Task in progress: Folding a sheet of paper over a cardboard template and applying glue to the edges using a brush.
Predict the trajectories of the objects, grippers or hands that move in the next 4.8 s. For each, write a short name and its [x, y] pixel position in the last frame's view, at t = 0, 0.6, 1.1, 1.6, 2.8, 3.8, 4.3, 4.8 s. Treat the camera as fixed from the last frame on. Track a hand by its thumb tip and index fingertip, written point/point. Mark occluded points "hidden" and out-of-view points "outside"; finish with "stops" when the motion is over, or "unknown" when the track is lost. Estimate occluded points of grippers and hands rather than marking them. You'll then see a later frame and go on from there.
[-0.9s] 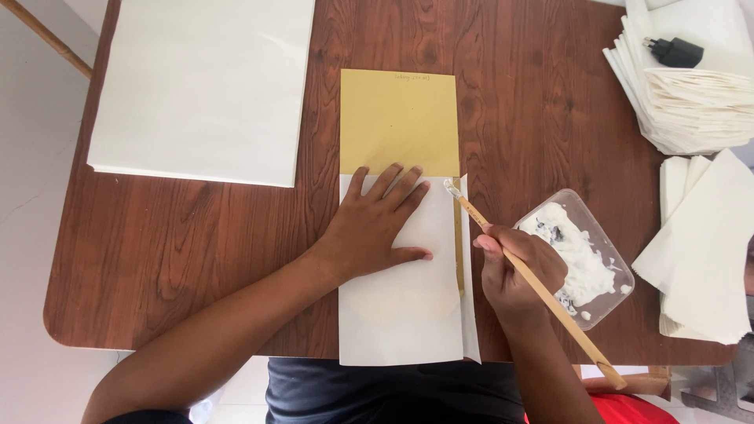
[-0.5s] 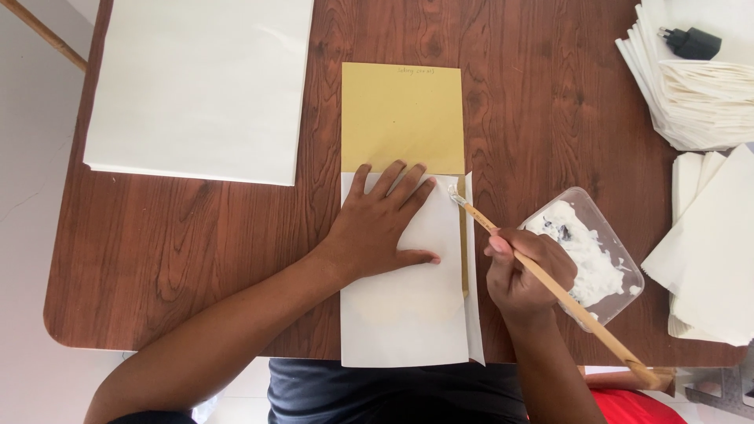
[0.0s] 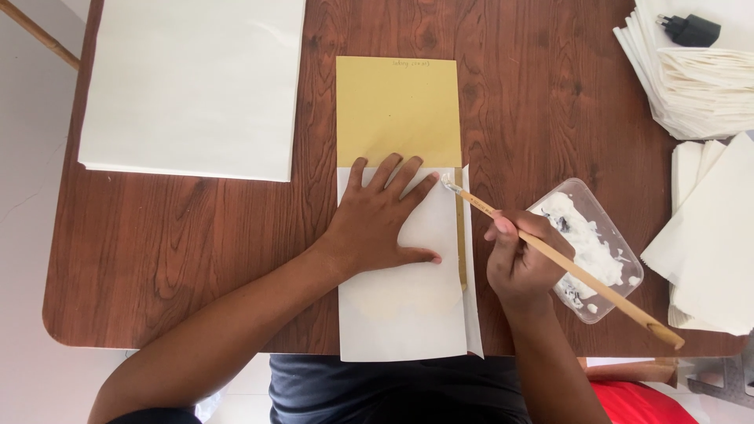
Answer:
long wooden glue brush: [549, 253] [590, 136] [575, 141] [581, 199] [566, 260] [584, 204] [578, 268] [585, 311]
left hand: [438, 257]/[433, 182] [437, 264]/[432, 180] [438, 264]/[432, 179] [437, 268]/[433, 179] [435, 281]/[432, 179] [437, 268]/[434, 177] [438, 281]/[433, 178] [439, 284]/[433, 176]
right hand: [501, 217]/[497, 219] [533, 139]/[519, 164] [516, 139]/[510, 154] [520, 189]/[519, 206] [509, 228]/[509, 242] [514, 198]/[511, 207] [524, 243]/[508, 253] [531, 281]/[514, 293]

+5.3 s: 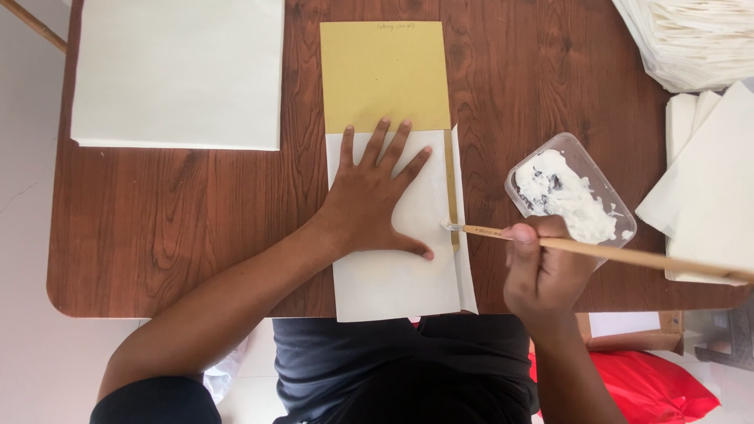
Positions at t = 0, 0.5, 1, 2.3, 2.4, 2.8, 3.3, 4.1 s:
long wooden glue brush: [582, 249] [536, 133] [570, 249] [662, 280] [662, 263] [682, 253] [686, 235] [682, 228]
right hand: [522, 226]/[506, 236] [493, 154]/[489, 185] [506, 226]/[501, 242] [702, 295]/[671, 286] [671, 254]/[641, 252] [670, 230]/[623, 233] [707, 220]/[659, 227] [678, 207]/[636, 225]

